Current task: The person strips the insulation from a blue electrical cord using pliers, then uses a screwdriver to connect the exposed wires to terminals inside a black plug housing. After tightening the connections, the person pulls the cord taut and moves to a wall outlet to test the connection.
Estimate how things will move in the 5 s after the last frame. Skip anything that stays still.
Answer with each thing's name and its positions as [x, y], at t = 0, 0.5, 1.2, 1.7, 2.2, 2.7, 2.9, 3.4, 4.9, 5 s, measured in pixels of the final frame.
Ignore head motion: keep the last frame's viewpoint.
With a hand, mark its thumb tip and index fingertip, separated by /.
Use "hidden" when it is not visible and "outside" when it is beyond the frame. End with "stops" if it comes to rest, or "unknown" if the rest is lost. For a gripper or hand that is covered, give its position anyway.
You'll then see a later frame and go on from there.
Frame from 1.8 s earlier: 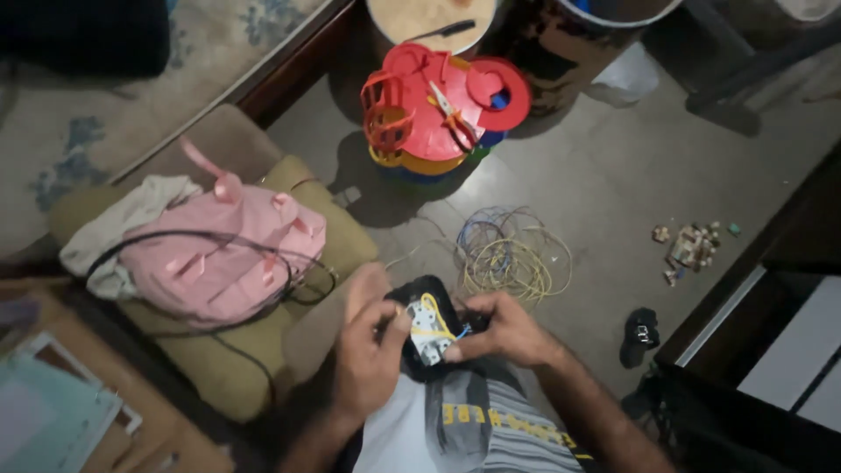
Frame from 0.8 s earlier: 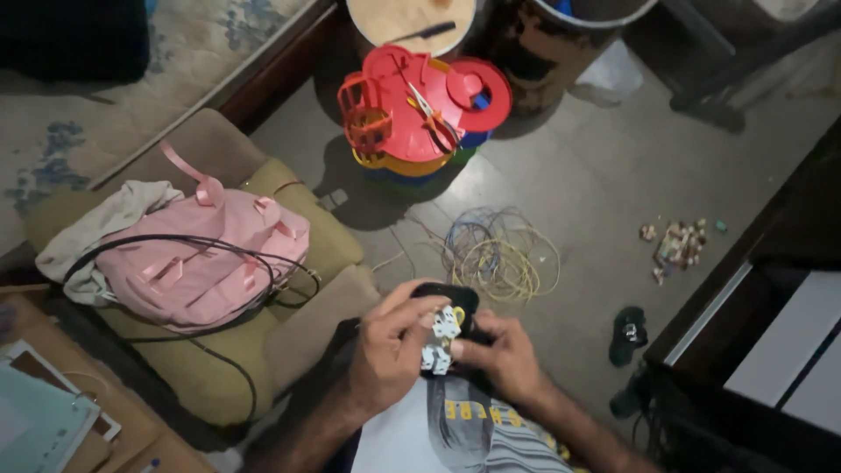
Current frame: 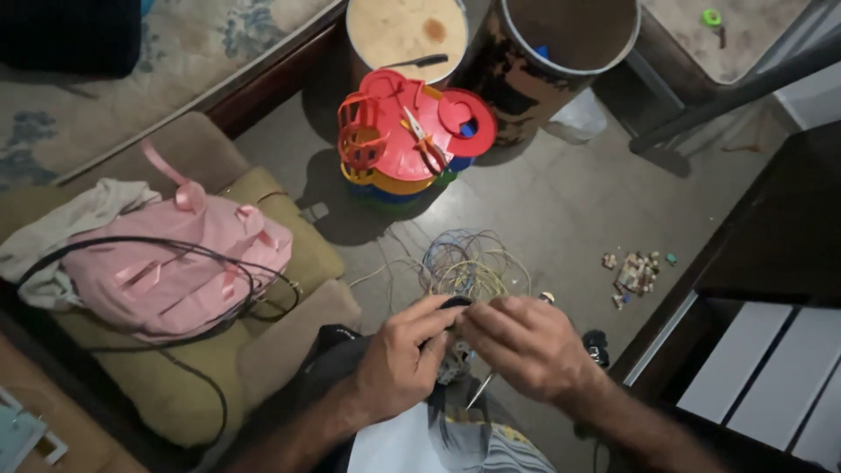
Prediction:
black plug housing with white terminals: [452, 342] [446, 336] [449, 343] [451, 348] [450, 355] [458, 364] [457, 361] [465, 351] [481, 343] [481, 342]
screwdriver: [510, 346] [506, 332] [505, 328] [498, 377] [504, 388] [499, 391] [505, 384] hidden hidden hidden
left hand: [443, 331]/[467, 308] [437, 331]/[469, 297] [450, 341]/[470, 303] [451, 362]/[473, 324] [444, 366]/[462, 329] [455, 378]/[465, 342] [452, 374]/[454, 327] [462, 367]/[467, 345] [475, 352]/[487, 335] [476, 350]/[487, 332]
right hand: [474, 341]/[462, 321] [462, 335]/[460, 315] [469, 339]/[478, 325] [482, 360]/[470, 343] [464, 361]/[467, 360] [483, 391]/[476, 382] [472, 372]/[472, 370] [485, 367]/[474, 348] [483, 358]/[494, 320] [482, 356]/[493, 318]

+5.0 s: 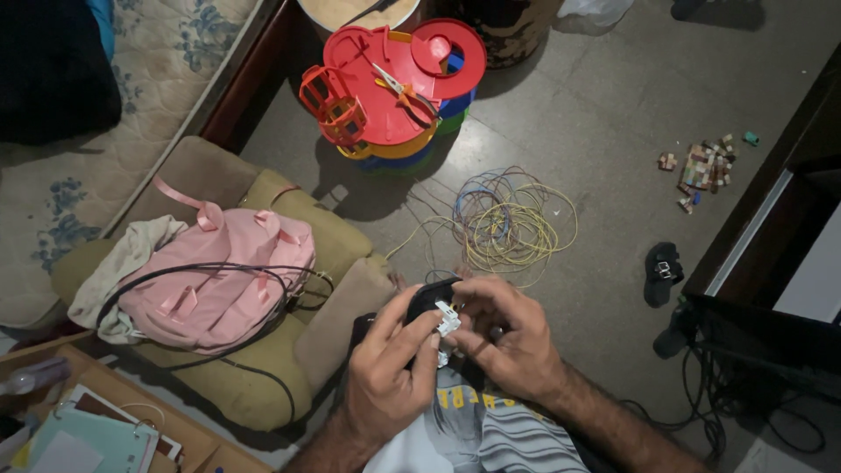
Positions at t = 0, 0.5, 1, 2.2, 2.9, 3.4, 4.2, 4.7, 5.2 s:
black plug housing with white terminals: [440, 322] [439, 314] [434, 309] [426, 314] [428, 318] [426, 322] [442, 339] [439, 335] [439, 319]
left hand: [431, 334]/[439, 313] [434, 327]/[442, 304] [424, 317]/[436, 298] [419, 319]/[423, 309] [426, 327]/[424, 310] [441, 332]/[431, 309] [439, 362]/[437, 349] [442, 361]/[437, 341] [438, 324]/[437, 311]
right hand: [449, 334]/[455, 292] [451, 322]/[443, 297] [442, 322]/[437, 286] [436, 324]/[429, 301] [438, 322]/[436, 306] [443, 320]/[438, 313] [465, 350]/[450, 297] [455, 347]/[446, 294] [448, 329]/[443, 284]

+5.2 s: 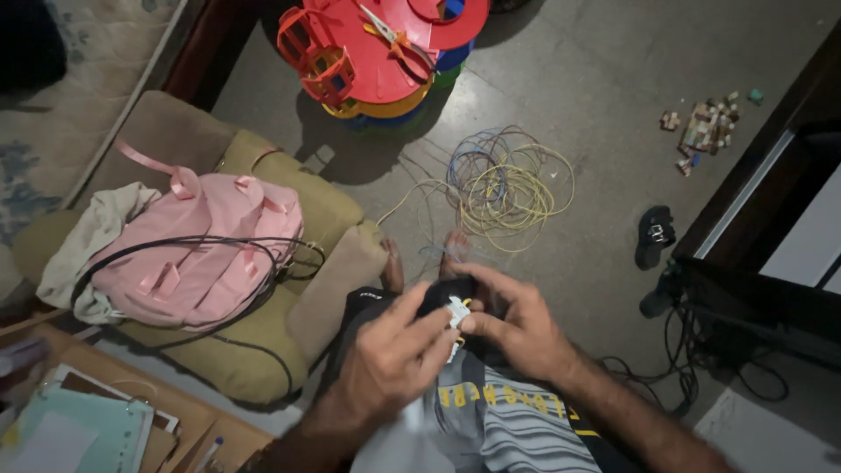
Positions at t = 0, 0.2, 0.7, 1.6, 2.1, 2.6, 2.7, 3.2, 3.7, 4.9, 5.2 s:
black plug housing with white terminals: [451, 315] [451, 308] [449, 309] [453, 304] [450, 299] [451, 296] [450, 296] stops
screwdriver: hidden hidden hidden [550, 287] [544, 283] [548, 279] [545, 278] [543, 279] [541, 282] [546, 285] [534, 314]
left hand: [452, 326]/[452, 312] [431, 315]/[450, 292] [463, 319]/[457, 296] [468, 305]/[466, 285] [458, 295]/[460, 278] [462, 296]/[464, 279] [462, 296]/[464, 278] [461, 299]/[464, 282] [457, 301]/[461, 287] stops
right hand: [459, 323]/[451, 272] [461, 307]/[455, 255] [502, 294]/[490, 263] [480, 305]/[489, 257] [492, 294]/[487, 281] [477, 305]/[497, 283] [480, 297]/[497, 283] [483, 291]/[501, 285] [488, 294]/[500, 290] [543, 302]/[511, 281] [511, 329]/[512, 305]

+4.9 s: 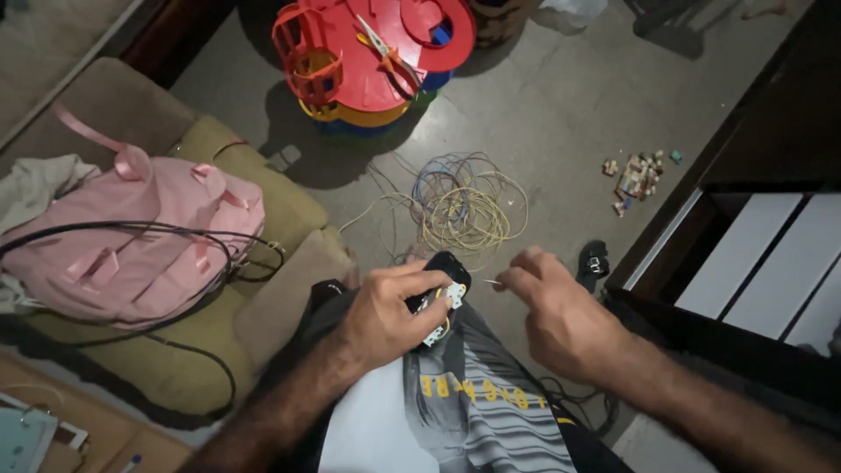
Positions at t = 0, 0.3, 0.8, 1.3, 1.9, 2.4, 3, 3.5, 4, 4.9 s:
screwdriver: [532, 292] [520, 318] [519, 327] [518, 335] [508, 347] [510, 353] [502, 359] [518, 344] stops
left hand: [449, 299]/[454, 285] [449, 302]/[456, 288] [459, 312]/[453, 283] [456, 314]/[455, 288] [448, 322]/[448, 289] [455, 321]/[452, 293] [456, 323]/[452, 293] [456, 325]/[454, 296] [463, 328]/[467, 301] [465, 330]/[461, 300]
right hand: [528, 307]/[499, 287] [500, 330]/[498, 309] [513, 334]/[510, 322] [528, 347]/[503, 333] [483, 356]/[500, 326] [513, 361]/[483, 336] [482, 371]/[503, 349] [496, 363]/[543, 360] [511, 357]/[519, 332] [520, 351]/[522, 336]

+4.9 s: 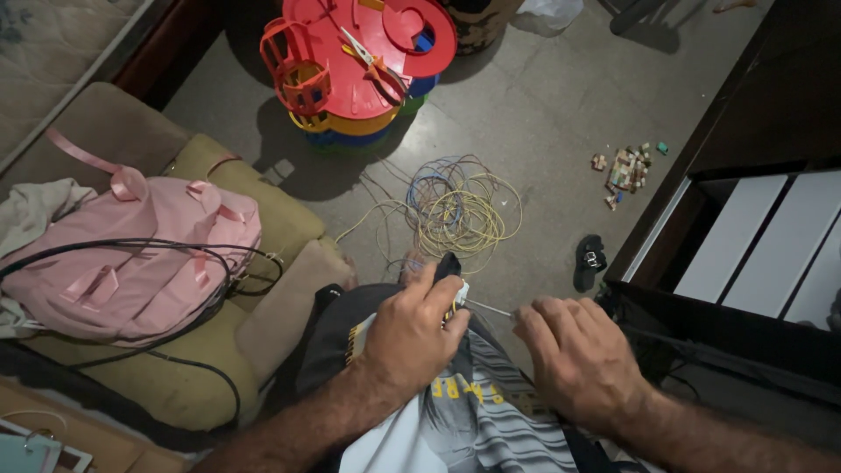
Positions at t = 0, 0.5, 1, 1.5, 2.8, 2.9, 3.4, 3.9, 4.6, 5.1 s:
black plug housing with white terminals: [451, 289] [451, 289] [458, 292] [460, 290] [429, 291] [431, 293] [432, 291] [433, 287] [435, 290] [427, 288]
screwdriver: [523, 318] [519, 332] [522, 336] [525, 333] [459, 261] [465, 266] [465, 263] [469, 263] [466, 267] [462, 265]
left hand: [465, 315]/[460, 285] [464, 318]/[462, 289] [466, 322]/[470, 290] [467, 322]/[472, 290] [426, 294]/[418, 238] [432, 297]/[426, 244] [432, 289]/[438, 266] [424, 295]/[422, 242] [428, 287]/[425, 280] [418, 280]/[419, 275]
right hand: [520, 328]/[521, 314] [509, 324]/[517, 350] [530, 364]/[483, 315] [523, 340]/[490, 322] [437, 292]/[434, 242] [443, 299]/[432, 249] [442, 302]/[436, 259] [455, 308]/[442, 260] [448, 307]/[440, 265] [446, 304]/[437, 261]

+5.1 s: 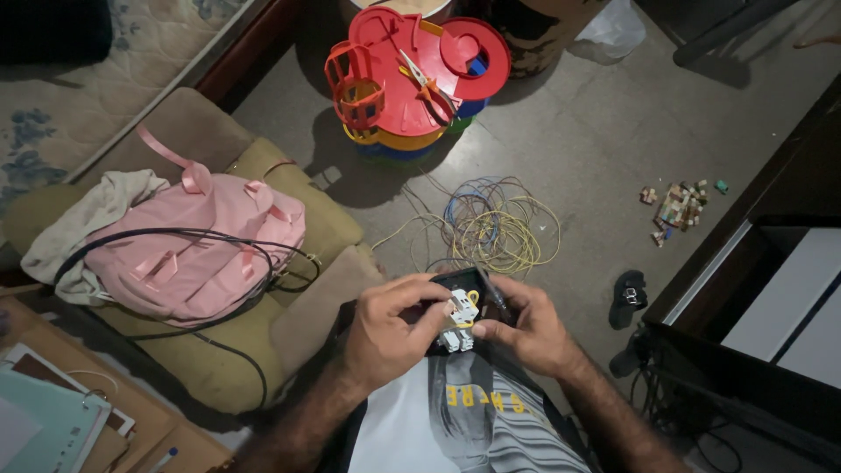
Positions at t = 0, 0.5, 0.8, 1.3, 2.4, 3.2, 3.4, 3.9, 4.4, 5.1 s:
black plug housing with white terminals: [456, 311] [453, 305] [444, 286] [458, 287] [458, 292] [458, 292] [457, 290] [463, 295] [473, 306] [473, 316]
screwdriver: [493, 292] [493, 289] [505, 328] [507, 340] [506, 346] [506, 347] [509, 344] [495, 284] [513, 288] [508, 297]
left hand: [448, 303]/[450, 298] [480, 319]/[453, 269] [449, 303]/[426, 262] [455, 297]/[466, 253] [475, 308]/[465, 264] [476, 305]/[465, 262] [476, 306]/[459, 267] [475, 307]/[469, 250] [445, 308]/[463, 297] [455, 316]/[455, 317]
right hand: [473, 329]/[469, 285] [474, 320]/[469, 276] [506, 348]/[491, 311] [512, 361]/[496, 330] [503, 375]/[488, 329] [501, 357]/[489, 334] [512, 359]/[497, 326] [467, 311]/[473, 267] [477, 320]/[484, 284] [474, 329]/[488, 305]

